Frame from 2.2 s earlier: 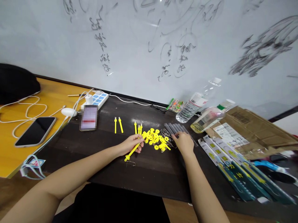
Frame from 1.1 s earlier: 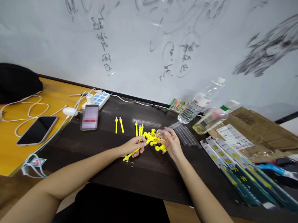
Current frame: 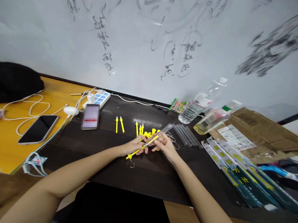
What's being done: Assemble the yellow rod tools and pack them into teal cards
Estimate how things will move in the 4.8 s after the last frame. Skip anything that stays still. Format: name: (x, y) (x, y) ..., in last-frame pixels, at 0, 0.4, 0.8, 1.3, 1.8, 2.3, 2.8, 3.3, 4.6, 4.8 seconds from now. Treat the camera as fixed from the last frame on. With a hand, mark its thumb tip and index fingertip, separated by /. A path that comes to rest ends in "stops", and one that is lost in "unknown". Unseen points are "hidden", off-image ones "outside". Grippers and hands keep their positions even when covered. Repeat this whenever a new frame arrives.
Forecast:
yellow rod with metal hook: (143, 147) (146, 145) (150, 142) (151, 140) (154, 139) (156, 138) (152, 141) (147, 145) (161, 135) (162, 134)
clear plastic tube: (158, 136) (161, 135) (164, 133) (164, 134) (160, 135) (157, 138) (157, 138) (161, 136) (162, 134) (162, 134)
left hand: (143, 149)/(146, 142) (149, 147)/(147, 141) (148, 144)/(143, 151) (147, 145)/(148, 148) (146, 142)/(146, 140) (146, 139)/(147, 134) (144, 134)/(146, 133) (142, 145)/(142, 144) (148, 144)/(144, 142) (149, 144)/(146, 147)
right hand: (155, 141)/(155, 136) (157, 139)/(157, 135) (160, 138)/(158, 133) (157, 140)/(155, 135) (156, 140)/(153, 136) (151, 145)/(148, 139) (150, 144)/(149, 139) (153, 142)/(152, 138) (156, 140)/(154, 136) (156, 140)/(155, 136)

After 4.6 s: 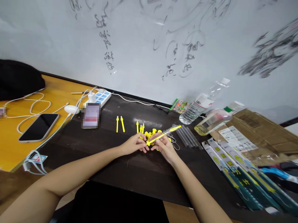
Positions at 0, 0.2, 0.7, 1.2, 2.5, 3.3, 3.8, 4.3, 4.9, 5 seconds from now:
yellow rod with metal hook: (162, 136) (163, 135) (163, 135) (164, 137) (164, 137) (163, 140) (150, 122) (148, 128) (149, 132) (149, 133)
clear plastic tube: (163, 134) (163, 134) (163, 134) (164, 137) (164, 137) (162, 140) (148, 122) (147, 128) (148, 132) (148, 133)
small metal spring: hidden hidden hidden hidden hidden hidden hidden (168, 143) (170, 139) (170, 137)
left hand: (149, 145)/(145, 142) (149, 144)/(146, 147) (147, 147)/(145, 149) (145, 147)/(144, 149) (148, 141)/(145, 144) (147, 145)/(146, 147) (135, 125)/(132, 133) (133, 123)/(128, 133) stops
right hand: (157, 140)/(155, 136) (157, 140)/(155, 136) (156, 140)/(155, 136) (156, 140)/(155, 138) (157, 139)/(157, 137) (152, 143)/(153, 140) (165, 139)/(163, 137) (171, 151)/(171, 150) (170, 143)/(171, 143) (171, 139)/(172, 139)

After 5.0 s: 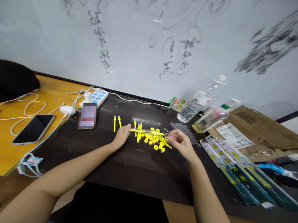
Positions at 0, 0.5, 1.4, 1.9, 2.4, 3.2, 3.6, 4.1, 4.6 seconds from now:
yellow rod with metal hook: (147, 132) (148, 132) (149, 134) (148, 134) (143, 124) (145, 128) (146, 130) stops
clear plastic tube: (146, 132) (147, 132) (148, 133) (148, 134) (143, 123) (145, 128) (145, 129) stops
small metal spring: (167, 136) (165, 135) (162, 136) (158, 136) hidden hidden hidden hidden hidden
yellow plastic cap: hidden hidden hidden hidden (162, 144) (161, 131) (165, 132) stops
right hand: (168, 138)/(169, 138) (167, 136)/(167, 135) (162, 137)/(163, 137) (162, 137)/(163, 137) (163, 144)/(160, 143) (160, 135)/(159, 132) (167, 132)/(167, 130) stops

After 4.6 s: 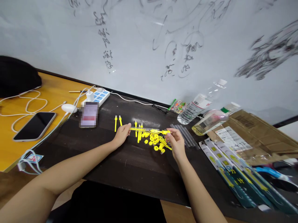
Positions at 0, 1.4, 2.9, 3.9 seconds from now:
right hand: (167, 133)/(168, 130) (162, 136)/(158, 133) (167, 133)/(166, 138) (168, 134)/(167, 133)

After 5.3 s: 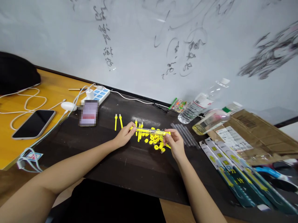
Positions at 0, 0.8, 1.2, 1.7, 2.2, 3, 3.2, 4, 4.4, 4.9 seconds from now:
yellow rod with metal hook: (150, 131) (151, 129) (150, 131) (151, 132) (151, 134) (149, 131) (149, 130) (157, 134) (161, 135) (163, 136)
clear plastic tube: (150, 131) (151, 129) (150, 131) (150, 132) (151, 134) (149, 131) (149, 130) (156, 134) (160, 135) (162, 136)
yellow plastic cap: (167, 134) (170, 132) (167, 134) (167, 135) (166, 137) (163, 135) (164, 133) (171, 131) (177, 128) (179, 126)
left hand: (136, 128)/(134, 131) (134, 126)/(133, 129) (134, 127)/(134, 130) (135, 129)/(135, 129) (137, 131)/(136, 131) (136, 129)/(135, 130) (135, 128)/(134, 130) (145, 136)/(141, 139) (144, 148)/(148, 142) (146, 148)/(151, 145)
right hand: (167, 134)/(166, 131) (173, 132)/(173, 131) (171, 131)/(170, 134) (170, 131)/(170, 135) (168, 132)/(164, 136) (167, 133)/(166, 134) (167, 133)/(166, 133) (166, 135)/(164, 131) (169, 133)/(166, 131) (166, 136)/(163, 132)

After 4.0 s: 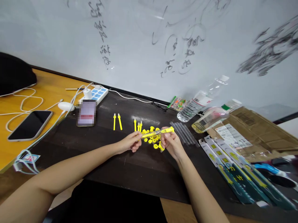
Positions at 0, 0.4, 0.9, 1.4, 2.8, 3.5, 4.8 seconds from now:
yellow rod with metal hook: (156, 133) (160, 134) (162, 135) (160, 134) (156, 134) stops
clear plastic tube: (155, 133) (159, 135) (161, 135) (159, 134) (155, 134) stops
yellow plastic cap: (170, 129) (176, 127) (178, 125) (177, 126) (171, 128) stops
left hand: (144, 135)/(140, 139) (143, 147)/(147, 141) (145, 147)/(150, 145) (146, 143)/(148, 145) (145, 141)/(145, 143) (143, 142)/(144, 139) (142, 140)/(141, 142)
right hand: (165, 134)/(163, 130) (168, 132)/(165, 130) (165, 135)/(162, 131) (173, 132)/(170, 126) stops

